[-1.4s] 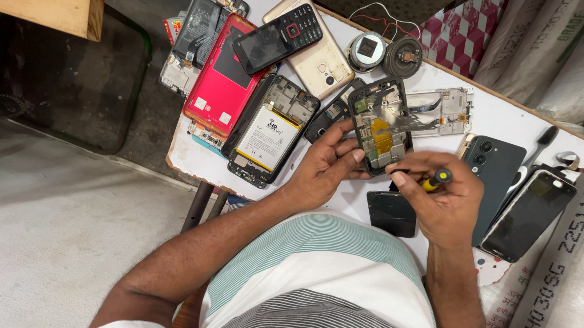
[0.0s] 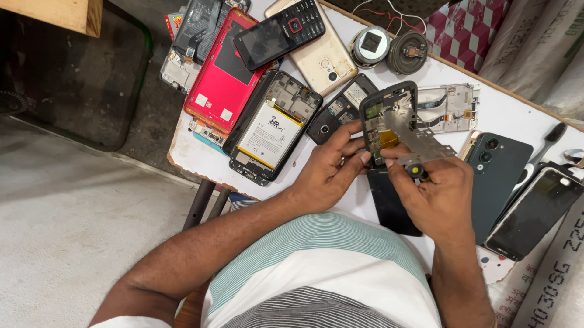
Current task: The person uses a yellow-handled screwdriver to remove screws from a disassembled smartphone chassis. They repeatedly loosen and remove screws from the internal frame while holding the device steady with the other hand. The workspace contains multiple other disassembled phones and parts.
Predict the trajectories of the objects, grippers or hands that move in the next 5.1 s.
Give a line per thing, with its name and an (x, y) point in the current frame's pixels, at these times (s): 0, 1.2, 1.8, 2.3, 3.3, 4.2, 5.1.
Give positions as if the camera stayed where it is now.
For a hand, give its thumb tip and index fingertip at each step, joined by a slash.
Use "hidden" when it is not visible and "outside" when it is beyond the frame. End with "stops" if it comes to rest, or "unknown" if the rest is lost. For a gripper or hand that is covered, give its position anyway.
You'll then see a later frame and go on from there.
open black smartphone chassis: (390, 124) (381, 119) (379, 118) (374, 113) (386, 121) (389, 122) (393, 124)
yellow and black screwdriver: (415, 170) (439, 171) (426, 183) (425, 177) (425, 169) (422, 167) (420, 168)
left hand: (365, 157)/(371, 122) (361, 149)/(362, 114) (357, 147)/(361, 113) (355, 145)/(357, 110) (363, 152)/(367, 116) stops
right hand: (394, 163)/(390, 149) (407, 162)/(405, 145) (385, 180)/(392, 161) (396, 169)/(401, 158) (392, 153)/(398, 149) (389, 155)/(398, 153) (387, 156)/(392, 150)

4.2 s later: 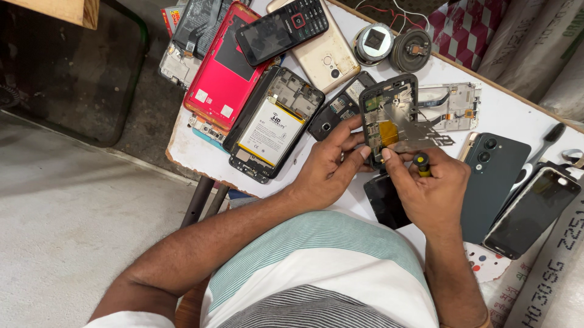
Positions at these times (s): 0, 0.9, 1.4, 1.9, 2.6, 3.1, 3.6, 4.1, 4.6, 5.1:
yellow and black screwdriver: (422, 164) (420, 165) (413, 162) (404, 161) (409, 156) (409, 159) (408, 160) (407, 160) stops
right hand: (389, 152)/(398, 150) (388, 153)/(392, 147) (386, 153)/(394, 145) (384, 153)/(392, 146) (386, 152)/(389, 149) (384, 155)/(388, 150) (384, 154)/(390, 144) stops

